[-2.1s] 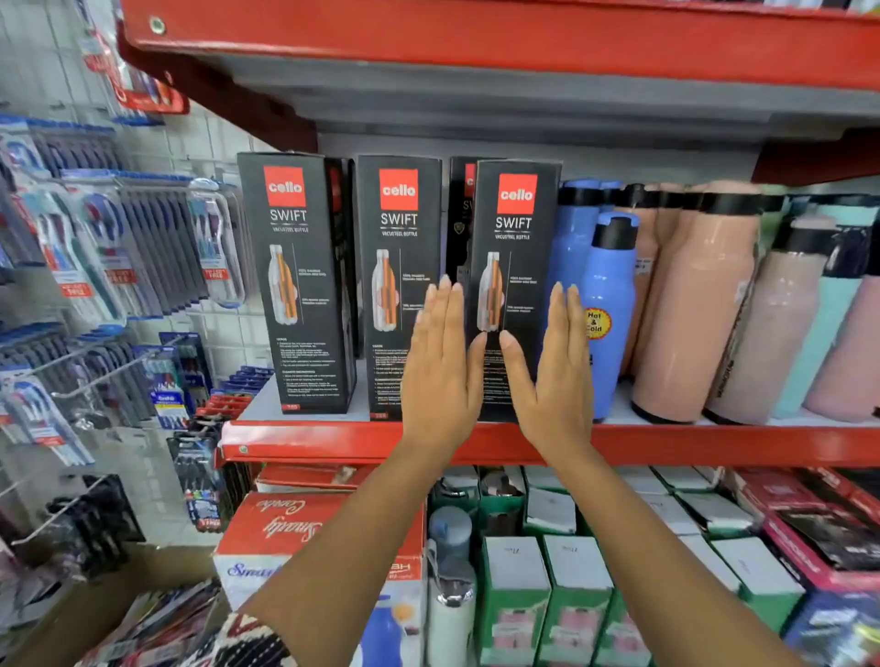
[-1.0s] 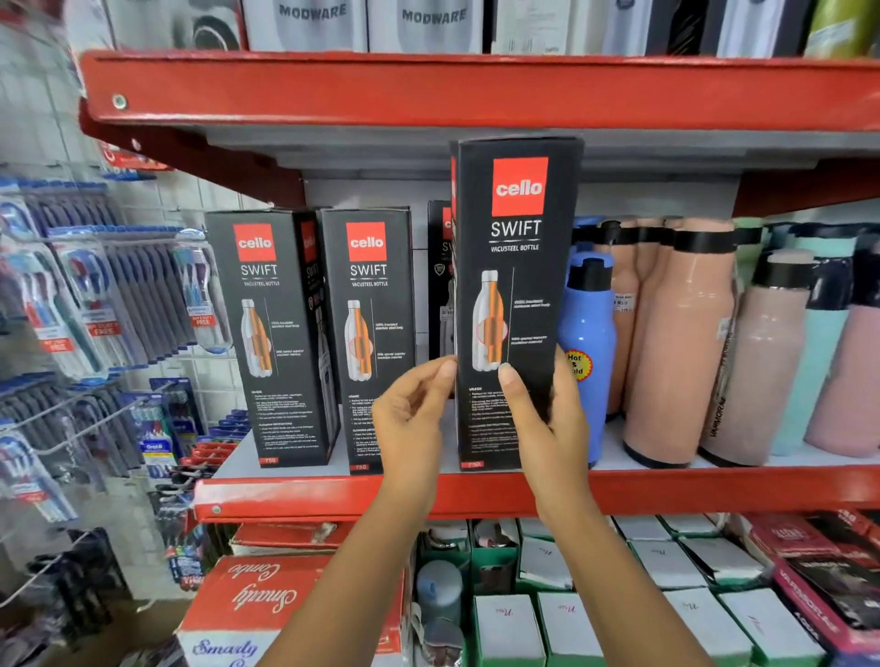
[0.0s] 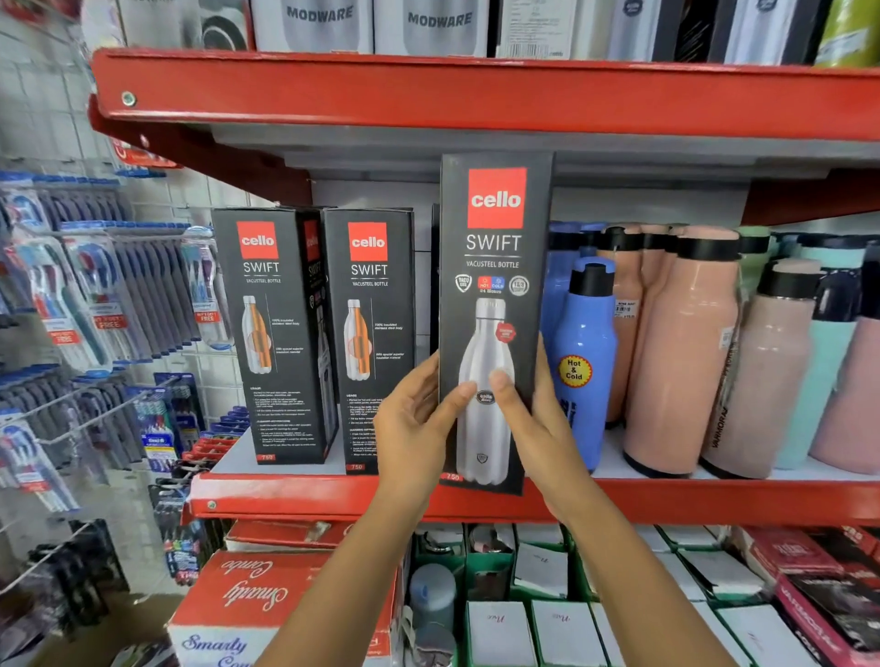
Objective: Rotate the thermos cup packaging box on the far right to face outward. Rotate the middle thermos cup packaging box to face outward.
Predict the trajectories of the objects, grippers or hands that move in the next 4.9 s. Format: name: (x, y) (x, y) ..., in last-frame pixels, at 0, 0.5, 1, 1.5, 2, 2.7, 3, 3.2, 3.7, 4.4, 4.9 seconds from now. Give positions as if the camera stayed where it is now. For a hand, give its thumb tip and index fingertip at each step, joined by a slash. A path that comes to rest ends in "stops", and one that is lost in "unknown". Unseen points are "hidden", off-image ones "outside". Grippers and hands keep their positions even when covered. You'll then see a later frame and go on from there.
black Cello Swift bottle box: (373, 340) (373, 340) (373, 340) (373, 340) (376, 337) (359, 313) (353, 326) (348, 340) (366, 313) (388, 337) (376, 334)
left hand: (471, 391)/(453, 354) (467, 395)/(454, 368) (452, 382)/(441, 362) (305, 398)/(342, 389) (318, 370)/(351, 370) (324, 394)/(314, 374) (334, 419)/(311, 363) (335, 430)/(332, 374) (354, 381)/(352, 347) (368, 395)/(357, 360) (325, 403)/(317, 368)
right hand: (495, 372)/(524, 324) (493, 381)/(512, 345) (504, 377)/(527, 352) (485, 389)/(462, 370) (398, 360)/(405, 358) (376, 364)/(385, 335) (385, 367)/(388, 346) (369, 366)/(396, 344) (372, 373)/(415, 322) (399, 382)/(424, 346) (376, 412)/(424, 371)

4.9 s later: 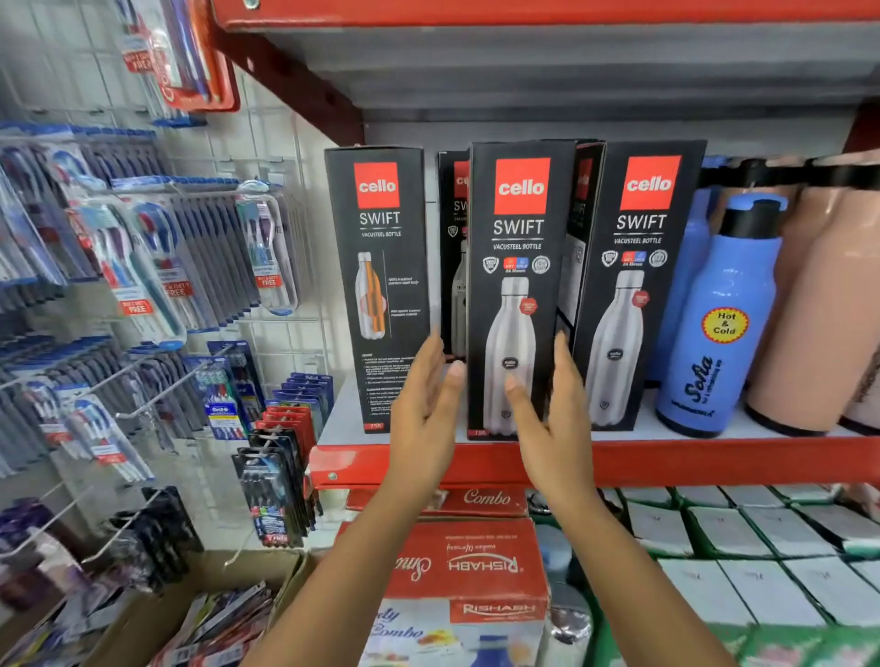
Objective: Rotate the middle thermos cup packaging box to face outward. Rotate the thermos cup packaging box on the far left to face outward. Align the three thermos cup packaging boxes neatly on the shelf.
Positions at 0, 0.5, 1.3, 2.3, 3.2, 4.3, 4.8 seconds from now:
black Cello Swift bottle box: (385, 290) (385, 290) (406, 265) (379, 277) (400, 300) (383, 299) (382, 298)
left hand: (459, 370)/(438, 331) (328, 360)/(338, 347) (342, 368)/(348, 341) (360, 388)/(345, 355) (378, 371)/(367, 344) (281, 396)/(342, 363) (334, 400)/(367, 368)
right hand: (512, 377)/(557, 331) (444, 368)/(441, 345) (390, 346)/(433, 299) (382, 355)/(426, 296) (416, 358)/(438, 324) (416, 391)/(429, 359) (511, 386)/(498, 356)

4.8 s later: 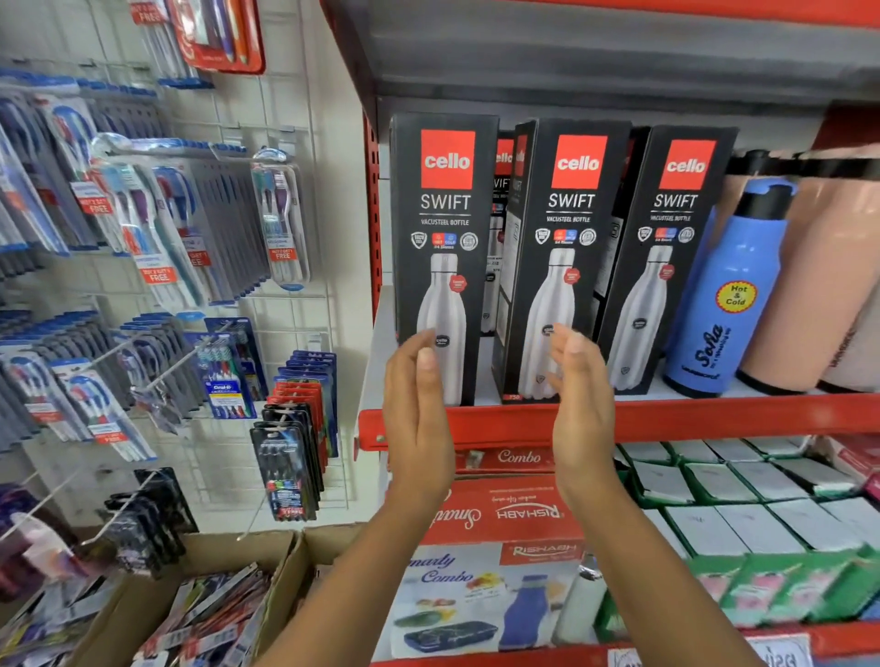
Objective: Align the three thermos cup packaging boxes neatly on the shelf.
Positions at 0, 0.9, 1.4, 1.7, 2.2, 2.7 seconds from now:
left hand: (422, 354)/(437, 329) (551, 316)/(502, 323) (545, 330)/(501, 330) (546, 335)/(500, 330) (650, 327)/(651, 317) (662, 318)/(611, 324)
right hand: (576, 344)/(553, 320) (593, 328)/(578, 316) (595, 335)/(578, 320) (602, 337)/(585, 322) (717, 319)/(685, 304) (689, 334)/(666, 325)

